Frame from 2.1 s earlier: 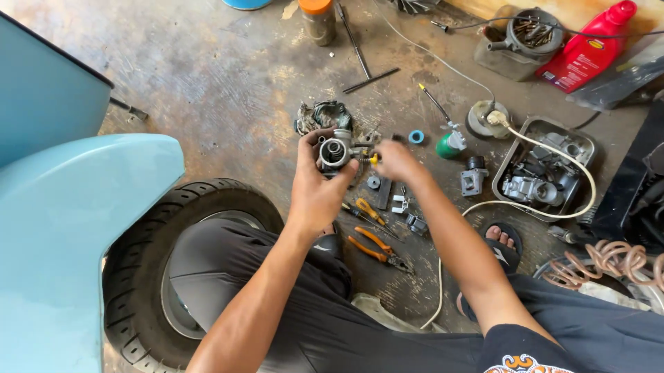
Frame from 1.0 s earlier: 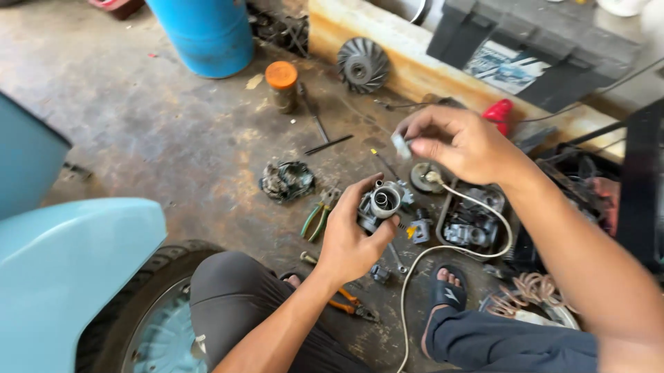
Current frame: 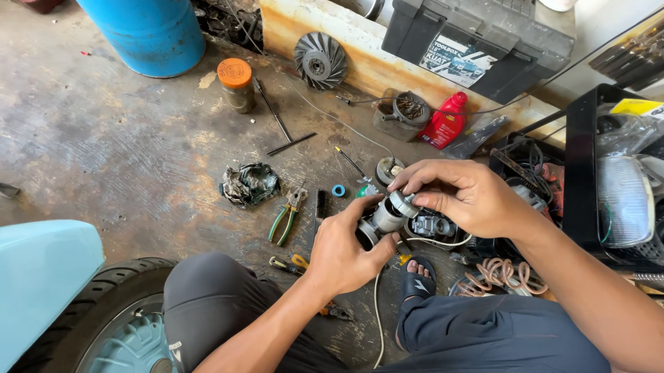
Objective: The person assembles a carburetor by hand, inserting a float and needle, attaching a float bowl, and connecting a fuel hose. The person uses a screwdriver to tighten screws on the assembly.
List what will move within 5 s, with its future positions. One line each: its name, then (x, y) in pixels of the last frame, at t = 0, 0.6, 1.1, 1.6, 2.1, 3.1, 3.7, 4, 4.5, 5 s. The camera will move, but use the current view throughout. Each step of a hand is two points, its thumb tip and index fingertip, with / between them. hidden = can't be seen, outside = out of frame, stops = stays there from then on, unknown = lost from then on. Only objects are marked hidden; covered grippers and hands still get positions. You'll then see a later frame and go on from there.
left hand: (393, 242)/(380, 199) (406, 230)/(392, 182) (412, 232)/(394, 194) (396, 228)/(370, 194) (397, 233)/(375, 195) (390, 237)/(373, 199) (391, 239)/(375, 200) (391, 239)/(375, 199) stops
right hand: (415, 199)/(409, 196) (417, 198)/(410, 194) (419, 205)/(408, 183) (414, 206)/(395, 186) (425, 211)/(404, 185) (424, 221)/(400, 196) (421, 224)/(404, 193) (421, 227)/(401, 191) (413, 231)/(402, 191) (418, 224)/(407, 196)

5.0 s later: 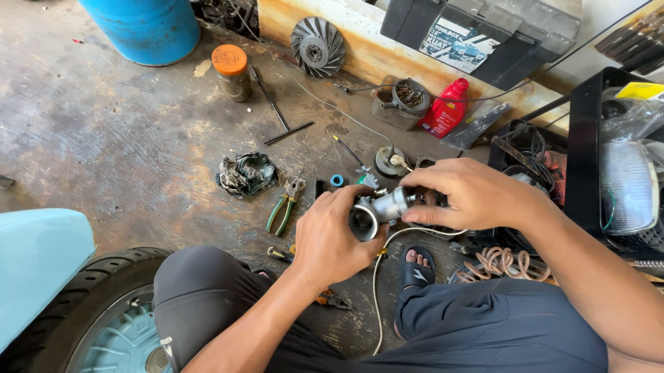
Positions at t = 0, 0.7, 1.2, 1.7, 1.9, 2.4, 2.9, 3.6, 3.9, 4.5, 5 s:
metal carburetor body: (372, 214) (370, 213) (370, 213) (371, 213) (371, 213) (370, 212) (369, 212) (376, 221) (374, 219) (373, 179) (361, 171)
round grey carburetor cap: (402, 201) (400, 199) (400, 201) (401, 202) (400, 201) (398, 200) (399, 201) (410, 214) (406, 212) (414, 186) (396, 184)
left hand: (382, 230)/(369, 193) (382, 228)/(366, 191) (382, 230)/(366, 192) (381, 230)/(366, 192) (382, 229)/(367, 192) (380, 229)/(365, 192) (379, 230)/(366, 192) (386, 242)/(378, 200) (384, 236)/(375, 195) (383, 204)/(347, 180) (365, 192)/(355, 175)
right hand: (414, 215)/(403, 187) (416, 223)/(400, 181) (414, 200)/(409, 193) (413, 216)/(394, 186) (411, 226)/(394, 170) (404, 224)/(389, 178) (401, 222)/(389, 184) (401, 229)/(410, 201) (395, 223)/(410, 200) (397, 193)/(403, 169) (379, 189)/(391, 166)

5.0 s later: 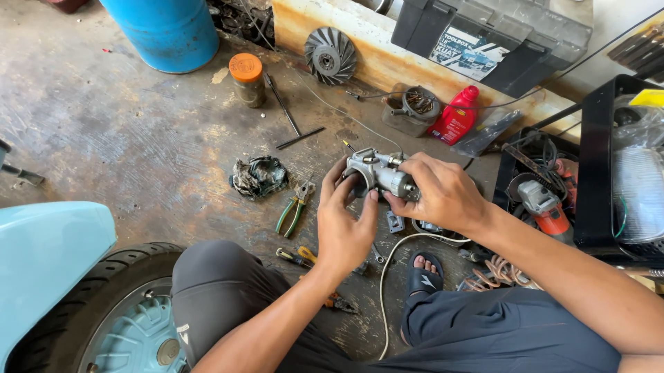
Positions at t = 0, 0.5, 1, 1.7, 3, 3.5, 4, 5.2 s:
metal carburetor body: (371, 173) (369, 173) (372, 175) (367, 168) (366, 169) (366, 189) (372, 211) (406, 226)
round grey carburetor cap: (405, 186) (402, 183) (411, 175) (396, 179) (392, 181) (402, 191) hidden (416, 189)
left hand: (375, 193)/(365, 177) (374, 190)/(362, 180) (382, 195)/(352, 173) (367, 185)/(360, 181) (361, 186)/(362, 183) (337, 160)/(331, 170) (352, 182)/(372, 201) (400, 237)/(414, 193)
right hand: (388, 191)/(400, 169) (384, 189)/(397, 164) (398, 187)/(407, 155) (384, 193)/(393, 159) (381, 193)/(389, 161) (389, 202)/(395, 170) (383, 211)/(407, 195) (409, 182)/(413, 194)

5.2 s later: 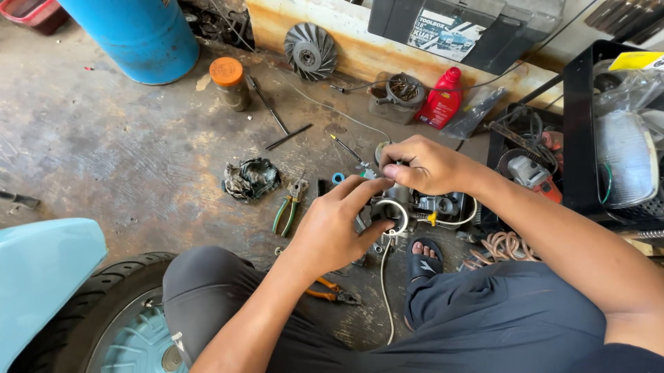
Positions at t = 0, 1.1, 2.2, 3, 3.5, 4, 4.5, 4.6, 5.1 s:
metal carburetor body: (387, 211) (382, 217) (352, 220) (327, 196) (314, 193) (320, 191) (322, 192) (320, 192) (315, 173)
round grey carburetor cap: (396, 174) hidden hidden (328, 155) (306, 151) (309, 150) (306, 150) (302, 150) (276, 147)
left hand: (383, 223)/(392, 178) (375, 200)/(369, 199) (332, 177)/(341, 211) (310, 169)/(324, 163) (288, 166)/(307, 167) (293, 167)/(307, 164) (300, 157)/(310, 151) (296, 156)/(309, 152) (277, 150)/(275, 136)
right hand: (388, 168)/(394, 179) (373, 168)/(383, 180) (358, 180)/(374, 178) (370, 146)/(367, 144) (352, 198)/(351, 174) (352, 190)/(353, 173) (356, 184)/(353, 166) (354, 183)/(350, 165) (332, 228)/(332, 173)

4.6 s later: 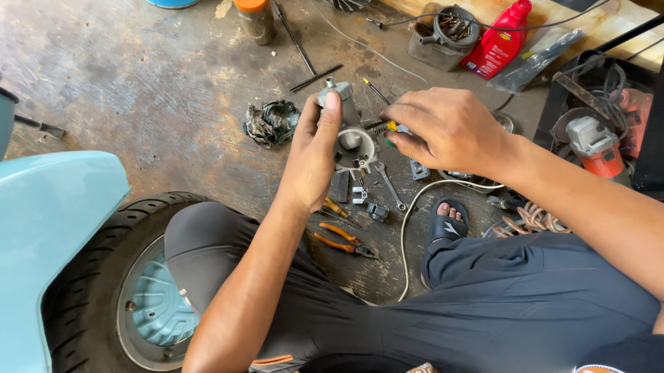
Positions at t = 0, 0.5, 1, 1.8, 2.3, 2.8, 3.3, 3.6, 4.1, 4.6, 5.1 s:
metal carburetor body: (352, 142) (347, 120) (366, 129) (354, 120) (355, 128) (354, 141) (352, 138) (353, 136) (352, 138) (351, 134) (346, 128)
round grey carburetor cap: (335, 92) (306, 87) (323, 110) (313, 107) hidden hidden hidden hidden hidden hidden hidden
left hand: (327, 99)/(343, 96) (306, 89)/(306, 75) (354, 91)/(337, 98) (376, 124)/(319, 100) (385, 141)/(352, 112) (347, 118)/(334, 120) (333, 108)/(330, 114) (333, 107)/(330, 112) (331, 106)/(332, 110) (330, 101)/(332, 108) (319, 96)/(314, 91)
right hand: (390, 135)/(388, 113) (361, 182)/(366, 122) (364, 167)/(382, 119) (360, 159)/(382, 135) (366, 154)/(395, 133) (393, 173)/(395, 166) (377, 192)/(379, 189) (375, 196)/(381, 193) (376, 190)/(378, 183) (373, 194)/(369, 192) (365, 196)/(367, 180)

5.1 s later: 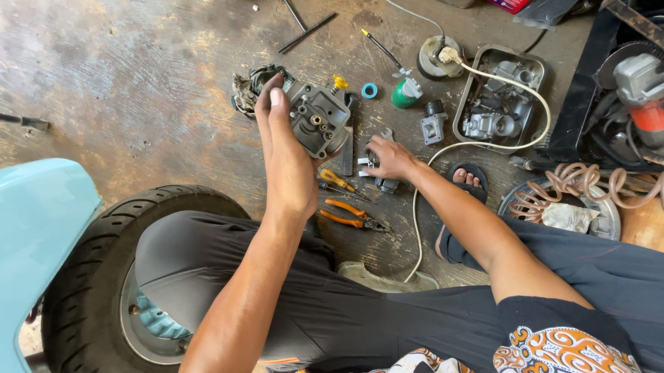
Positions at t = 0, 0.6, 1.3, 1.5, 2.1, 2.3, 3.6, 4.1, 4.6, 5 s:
metal carburetor body: (315, 120) (318, 118) (322, 125) (322, 124) (334, 118) (320, 116) (289, 120) (309, 133) (321, 141) (313, 159)
white plastic carburetor float: (366, 166) (366, 166) (364, 169) (363, 168) (382, 96) (414, 35) (349, 122) (362, 137) (387, 132) (397, 142)
left hand: (269, 92)/(274, 74) (266, 90)/(291, 80) (276, 101)/(298, 83) (271, 100)/(302, 80) (375, 154)/(311, 79) (344, 155)/(299, 71) (350, 152)/(302, 109) (374, 161)/(310, 113) (392, 171)/(313, 100) (394, 201)/(389, 121)
right hand: (367, 168)/(368, 150) (391, 136)/(385, 137) (368, 183)/(366, 157) (367, 178)/(367, 157) (387, 121)/(389, 90) (431, 63)/(420, 6) (401, 147)/(398, 140) (390, 157)/(388, 153) (389, 116)/(395, 106) (476, 109)/(466, 99)

